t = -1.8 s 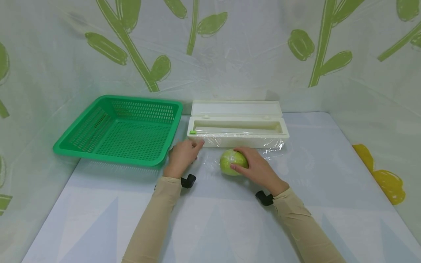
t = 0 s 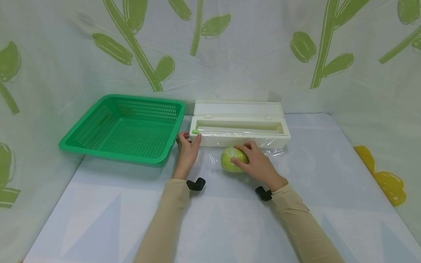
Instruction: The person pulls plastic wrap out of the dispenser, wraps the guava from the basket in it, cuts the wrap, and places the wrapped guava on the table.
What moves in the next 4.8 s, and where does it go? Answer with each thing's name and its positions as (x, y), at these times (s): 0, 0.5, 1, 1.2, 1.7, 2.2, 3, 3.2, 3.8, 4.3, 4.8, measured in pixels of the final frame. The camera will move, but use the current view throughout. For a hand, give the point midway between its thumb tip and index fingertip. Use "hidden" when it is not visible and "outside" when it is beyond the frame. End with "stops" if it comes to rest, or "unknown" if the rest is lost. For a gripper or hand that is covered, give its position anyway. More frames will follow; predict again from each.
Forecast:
small green slide cutter: (195, 131) (195, 131) (197, 131) (197, 131) (200, 131) (202, 132) (204, 132) (205, 132) (207, 132) (212, 132) (214, 132)
left hand: (192, 134) (194, 131) (195, 131) (196, 131) (197, 132) (199, 133) (200, 132) (201, 132) (202, 133) (205, 133) (206, 134)

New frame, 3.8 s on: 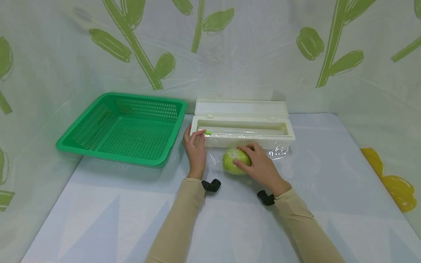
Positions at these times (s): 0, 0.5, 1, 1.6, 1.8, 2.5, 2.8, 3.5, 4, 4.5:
clear plastic wrap sheet: (251, 147) (251, 147) (251, 147) (252, 147) (252, 147) (254, 146) (255, 146) (257, 146) (259, 146) (262, 147)
small green slide cutter: (208, 132) (214, 132) (216, 133) (217, 133) (218, 133) (219, 133) (221, 133) (226, 134) stops
left hand: (203, 133) (206, 134) (207, 134) (209, 133) (213, 132) (216, 134) (217, 134) (218, 135) (222, 136) (224, 135)

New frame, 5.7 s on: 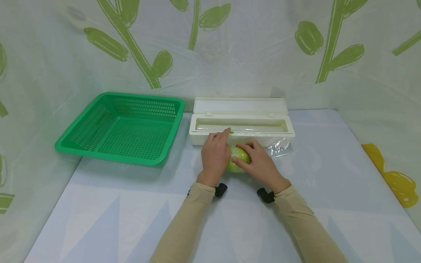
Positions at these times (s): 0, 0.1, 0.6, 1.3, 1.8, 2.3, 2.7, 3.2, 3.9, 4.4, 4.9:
left hand: (225, 135) (226, 135) (225, 136) (227, 136) (226, 137) (228, 138) (224, 133) (235, 148) (239, 157) stops
right hand: (234, 153) (234, 153) (234, 153) (234, 153) (234, 153) (234, 153) (234, 153) (236, 151) (238, 149) (245, 143) (241, 138)

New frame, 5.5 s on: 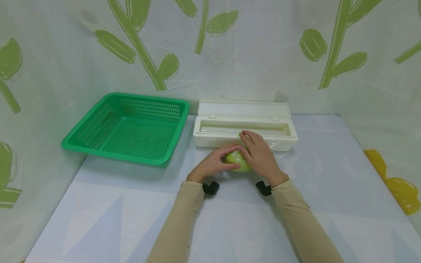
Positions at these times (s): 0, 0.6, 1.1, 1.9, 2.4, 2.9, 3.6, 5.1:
clear plastic wrap sheet: (276, 148) (278, 148) (278, 148) (279, 146) (249, 149) stops
small green slide cutter: (241, 134) hidden hidden hidden hidden hidden (254, 136) (259, 135)
right hand: (239, 140) (238, 141) (241, 140) (244, 140) (246, 140) (248, 140) (246, 140) (251, 140)

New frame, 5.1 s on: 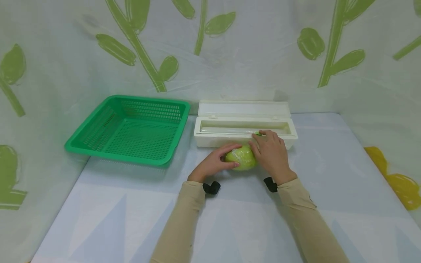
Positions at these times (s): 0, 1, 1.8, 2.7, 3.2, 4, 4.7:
clear plastic wrap sheet: (250, 148) (257, 148) (258, 148) hidden hidden (263, 149) (264, 149)
small green slide cutter: (259, 134) (258, 134) (260, 134) (266, 135) (269, 135) (274, 135) (281, 134)
right hand: (251, 139) (267, 126) (269, 126) (276, 129) (279, 130) (281, 130) (285, 131)

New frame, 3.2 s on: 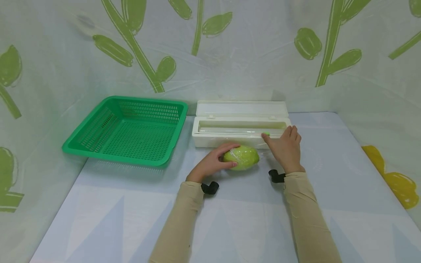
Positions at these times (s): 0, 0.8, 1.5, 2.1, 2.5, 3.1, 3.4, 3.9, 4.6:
small green slide cutter: (267, 134) (272, 135) (279, 134) (283, 134) (285, 135) (289, 135) stops
right hand: (277, 130) (279, 130) (282, 130) (286, 130) (286, 130) (288, 129) (289, 129) (289, 128) (294, 137)

